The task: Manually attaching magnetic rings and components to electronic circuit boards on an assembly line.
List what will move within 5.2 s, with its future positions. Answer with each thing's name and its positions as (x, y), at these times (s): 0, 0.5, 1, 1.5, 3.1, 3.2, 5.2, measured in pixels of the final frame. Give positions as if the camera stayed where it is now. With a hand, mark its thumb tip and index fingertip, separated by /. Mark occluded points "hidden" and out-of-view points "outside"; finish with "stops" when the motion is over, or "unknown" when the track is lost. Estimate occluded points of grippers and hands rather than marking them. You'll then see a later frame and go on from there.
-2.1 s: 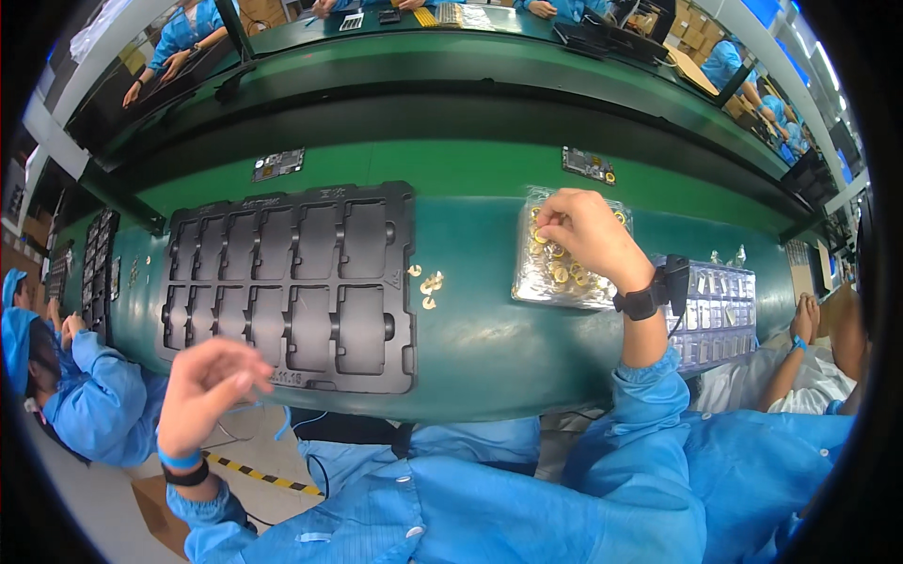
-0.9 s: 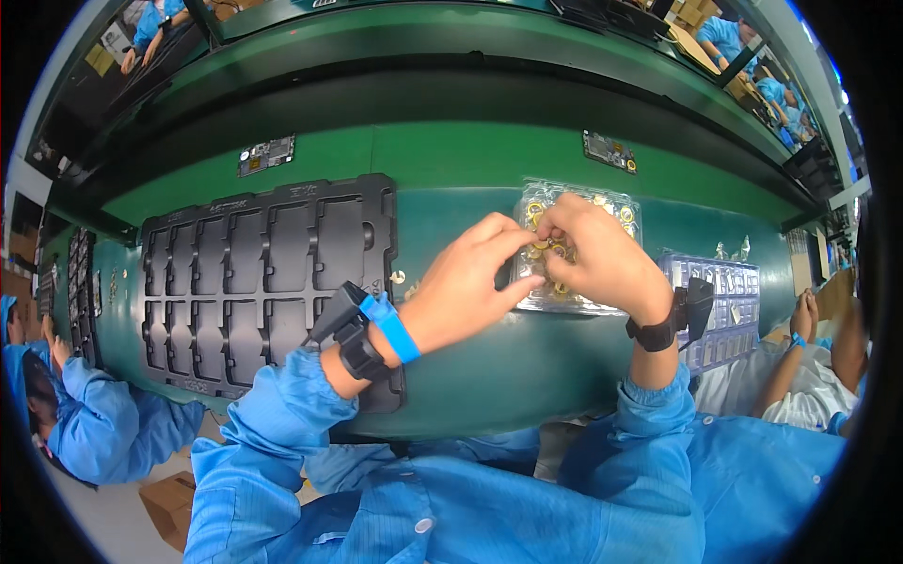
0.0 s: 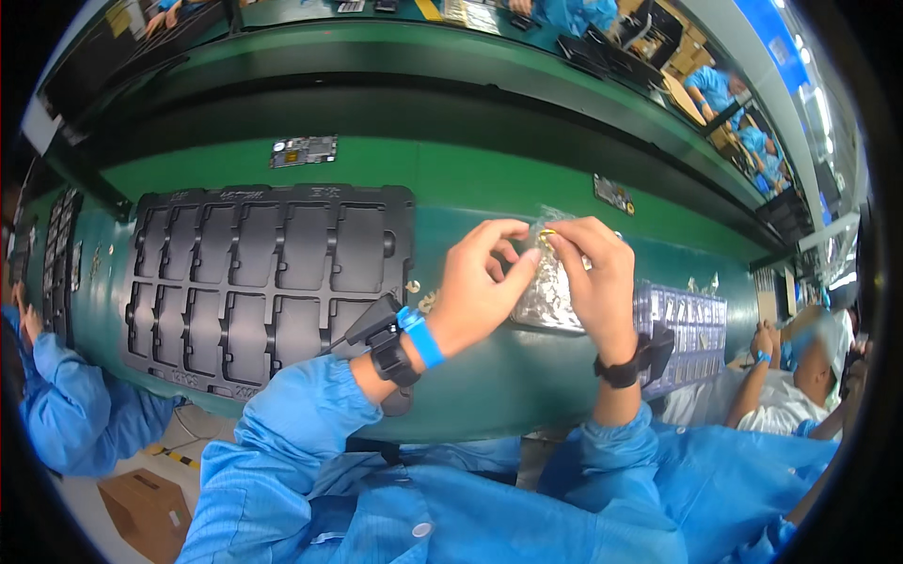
yellow magnetic ring: (546, 234) (429, 221) (414, 259) hidden (418, 253) (417, 253) (441, 282)
left hand: (534, 261)/(527, 230) (414, 220)/(424, 186) (413, 267)/(423, 213) (424, 253)/(429, 246) (402, 251)/(416, 239) (402, 251)/(416, 239) (376, 174)/(367, 170)
right hand: (550, 245)/(549, 236) (438, 231)/(437, 206) (426, 256)/(418, 240) (431, 257)/(433, 250) (426, 261)/(431, 244) (426, 261)/(431, 244) (444, 285)/(449, 282)

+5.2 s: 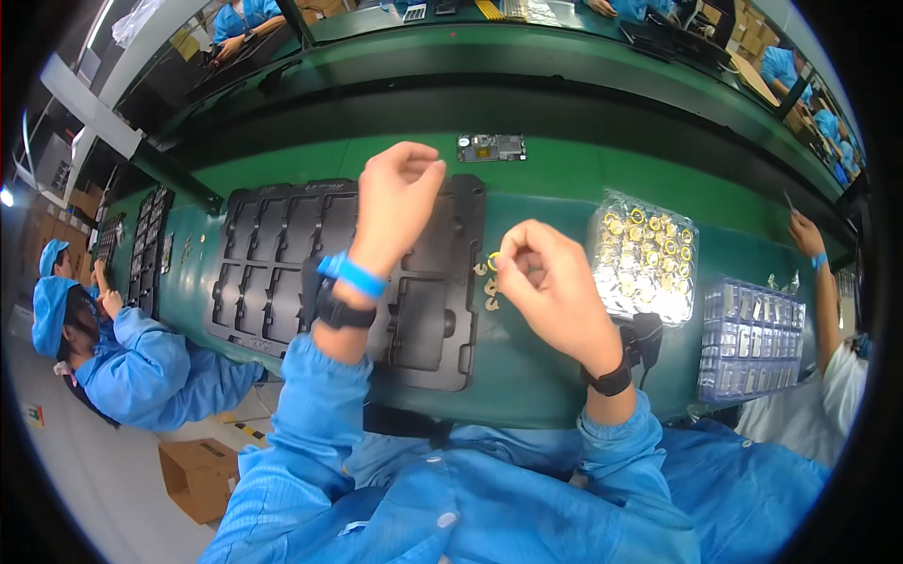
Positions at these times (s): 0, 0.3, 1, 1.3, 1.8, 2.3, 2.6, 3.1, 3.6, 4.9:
yellow magnetic ring: (495, 261) (486, 274) (490, 254) (488, 235) (483, 241) (474, 255) (475, 254) (477, 258) stops
black circuit board with silver shield: (491, 148) (491, 148) (494, 137) (451, 163) (456, 194) (473, 195) (477, 198) stops
left hand: (439, 165)/(432, 162) (474, 155)/(452, 137) (492, 147)/(486, 150) (453, 188)/(464, 177) (435, 219)/(466, 211) (446, 234)/(476, 220) (452, 241)/(481, 223) (458, 262)/(482, 224) (460, 260)/(482, 223) (470, 265)/(477, 220)
right hand: (497, 263)/(503, 262) (490, 286)/(500, 279) (492, 257)/(493, 261) (493, 234)/(494, 239) (492, 239)/(487, 241) (488, 252)/(488, 250) (490, 251)/(491, 246) (495, 254)/(495, 249) (491, 253)/(490, 251) (500, 262)/(493, 248)

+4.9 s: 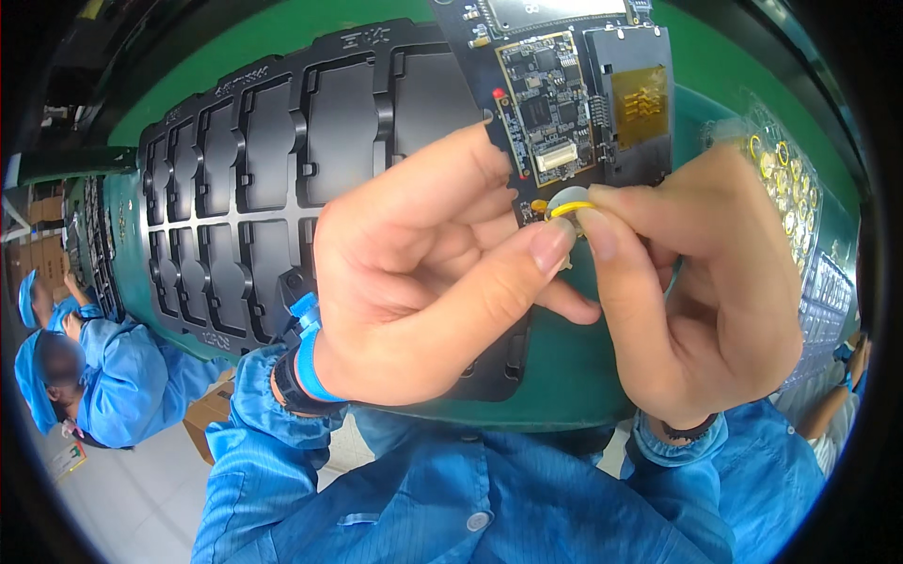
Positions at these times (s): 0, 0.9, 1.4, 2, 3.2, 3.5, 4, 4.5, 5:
yellow magnetic ring: (571, 214) (567, 210) (565, 205) (554, 202) (534, 205) (535, 208) (516, 182) (503, 178) (625, 138)
black circuit board with silver shield: (570, 68) (572, 65) (572, 61) (560, 63) (513, 56) (515, 61) (507, 68) (508, 62) (612, 14)
left hand: (564, 249)/(554, 108) (567, 252)/(563, 118) (551, 221)/(539, 114) (544, 217)/(535, 117) (521, 213)/(544, 115) (522, 222)/(550, 127) (505, 178)/(534, 116) (507, 170)/(531, 119) (497, 109)/(536, 83)
right hand: (615, 220)/(616, 195) (603, 214)/(610, 185) (592, 221)/(614, 195) (583, 221)/(603, 193) (571, 202)/(585, 122) (566, 204)/(577, 130) (573, 175)/(559, 134) (559, 182)/(550, 147) (679, 123)/(653, 88)

